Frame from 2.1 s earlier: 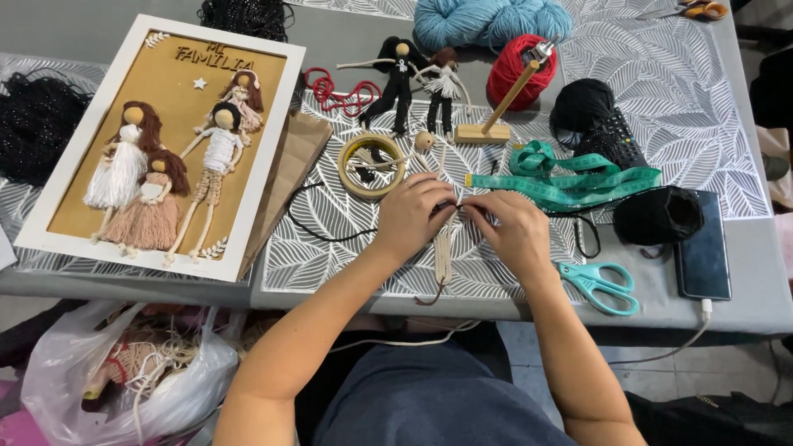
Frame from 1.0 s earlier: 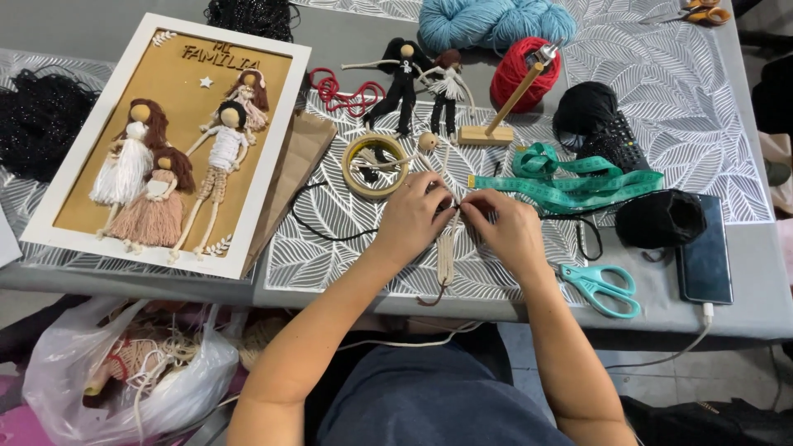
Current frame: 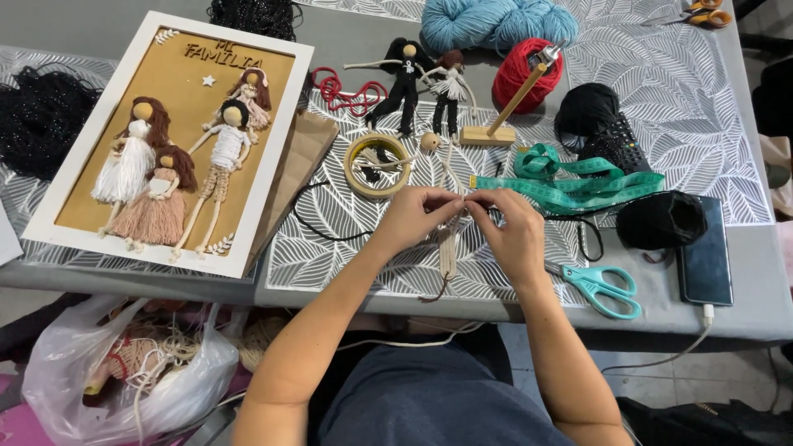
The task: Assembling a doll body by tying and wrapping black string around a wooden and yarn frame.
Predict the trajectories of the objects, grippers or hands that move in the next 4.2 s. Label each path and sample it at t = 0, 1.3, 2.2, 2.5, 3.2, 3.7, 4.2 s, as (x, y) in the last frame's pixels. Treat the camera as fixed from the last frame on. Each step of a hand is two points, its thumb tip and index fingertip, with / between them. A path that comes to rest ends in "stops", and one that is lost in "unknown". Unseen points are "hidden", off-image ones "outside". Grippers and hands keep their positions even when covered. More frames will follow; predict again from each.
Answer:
left hand: (464, 204)/(466, 201) (462, 201)/(461, 192) (461, 210)/(455, 201) (460, 223)/(451, 213) (449, 211)/(441, 217) (449, 217)/(443, 198) (455, 218)/(458, 213)
right hand: (468, 201)/(467, 198) (471, 232)/(474, 219) (460, 210)/(475, 205) (466, 210)/(478, 206) (465, 210)/(476, 207) stops

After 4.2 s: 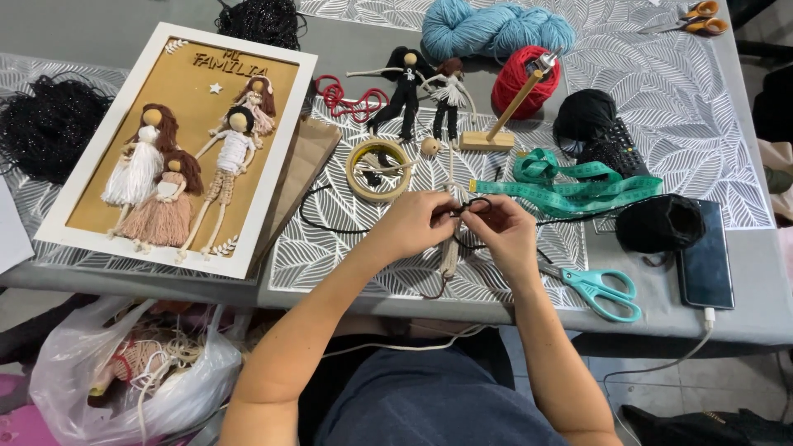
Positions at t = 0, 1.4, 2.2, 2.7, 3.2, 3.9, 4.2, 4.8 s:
length of black string: (462, 211) (466, 209) (466, 211) (455, 213) (441, 215) (467, 219) stops
left hand: (455, 220)/(458, 216) (465, 205)/(460, 210) (465, 208)/(459, 213) (454, 199)/(456, 235) (372, 212)/(368, 210) (454, 218)/(453, 210) (454, 213)/(450, 211) (447, 209)/(446, 206)
right hand: (460, 216)/(472, 209) (475, 209)/(473, 216) (477, 227)/(482, 192) (458, 217)/(463, 201) (457, 221)/(460, 205) (482, 228)/(488, 220) (485, 230)/(488, 220) (493, 225)/(501, 223)

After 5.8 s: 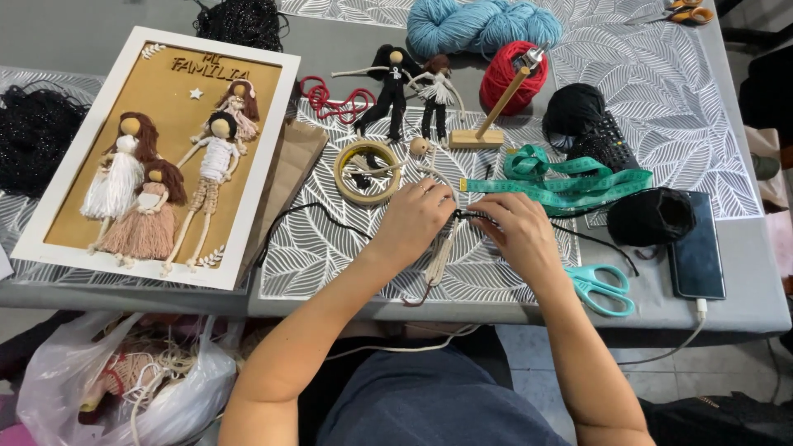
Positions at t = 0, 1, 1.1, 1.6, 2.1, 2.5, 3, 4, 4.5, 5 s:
left hand: (442, 205)/(444, 211) (446, 196)/(444, 205) (443, 198)/(444, 205) (442, 207)/(443, 208) (442, 206)/(444, 210) (440, 216)/(447, 212) (434, 220)/(442, 211) (457, 204)/(460, 204) (455, 204)/(457, 197) (461, 214)/(462, 204)
right hand: (471, 219)/(472, 210) (469, 216)/(469, 214) (469, 215)/(469, 211) (458, 214)/(454, 211) (462, 215)/(463, 211) (462, 216)/(464, 212) (461, 218)/(467, 215) (467, 211)/(467, 204) (465, 212)/(465, 213) (463, 218)/(465, 217)

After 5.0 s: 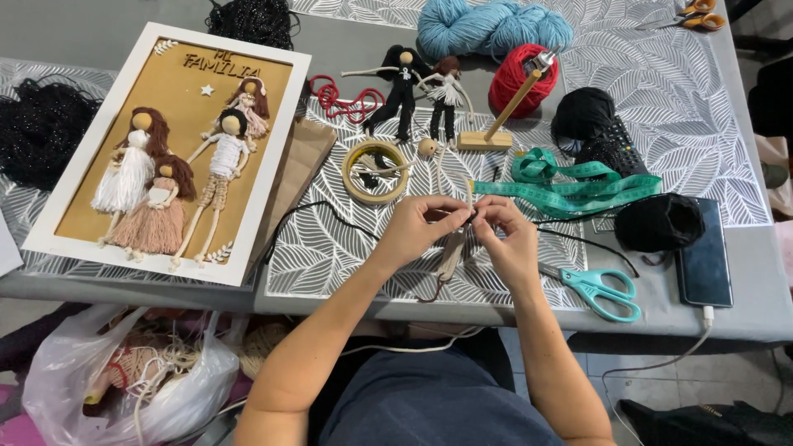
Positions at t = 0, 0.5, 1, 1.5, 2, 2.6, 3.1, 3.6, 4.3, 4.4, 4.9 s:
right hand: (471, 220)/(473, 220) (482, 216)/(476, 222) (472, 218)/(473, 206) (493, 209)/(485, 210) (477, 217)/(478, 217) (479, 215)/(478, 219) (479, 217)/(478, 216) (479, 218)/(478, 216) (491, 203)/(488, 202) (486, 213)/(494, 213) (474, 211)/(480, 218)

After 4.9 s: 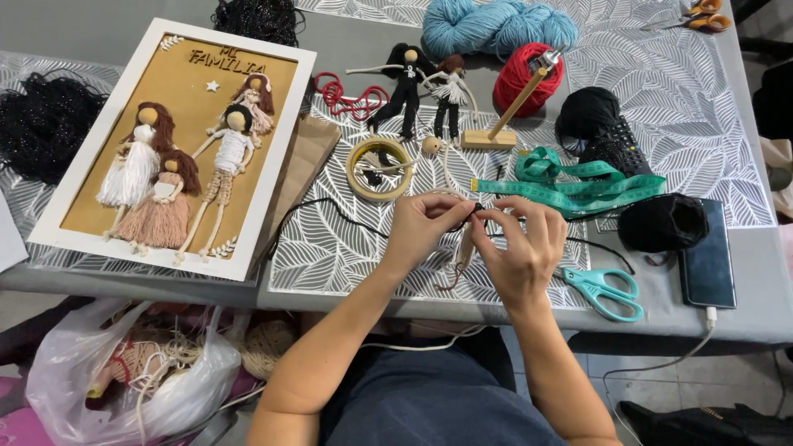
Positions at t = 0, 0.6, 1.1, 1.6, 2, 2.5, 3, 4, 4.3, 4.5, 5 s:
left hand: (477, 203)/(473, 203) (482, 205)/(476, 194) (483, 206)/(478, 199) (488, 209)/(480, 201) (479, 210)/(477, 200) (472, 201)/(472, 193) (470, 209)/(470, 201) (447, 203)/(441, 216) (443, 199)/(441, 218) (439, 203)/(439, 215) (456, 211)/(454, 206)
right hand: (478, 209)/(485, 215) (490, 207)/(489, 214) (485, 216)/(490, 220) (487, 214)/(489, 222) (480, 222)/(497, 189) (477, 242)/(484, 221) (470, 249)/(484, 206) (480, 215)/(481, 209) (486, 217)/(485, 212) (485, 217)/(484, 212) (470, 213)/(473, 208)

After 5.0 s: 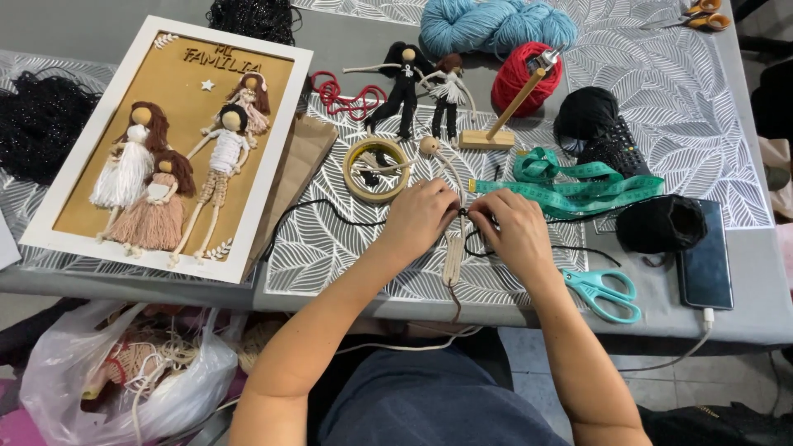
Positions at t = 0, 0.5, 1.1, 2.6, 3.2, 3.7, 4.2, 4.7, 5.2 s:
length of black string: (463, 212) (475, 212) (471, 211) (469, 209) (472, 209) (470, 209) (470, 200) stops
left hand: (454, 212)/(453, 206) (473, 213)/(474, 211) (465, 206)/(464, 206) (464, 197)/(464, 193) (466, 196)/(466, 197) (470, 195)/(468, 201) (472, 204)/(460, 204) (476, 204)/(474, 195) (476, 213)/(475, 200)
right hand: (469, 214)/(472, 209) (478, 213)/(478, 210) (459, 234)/(445, 232) (479, 225)/(481, 196) (489, 219)/(488, 208) (476, 215)/(476, 211) (476, 215)/(478, 203) (476, 217)/(479, 205) (484, 212)/(488, 192)

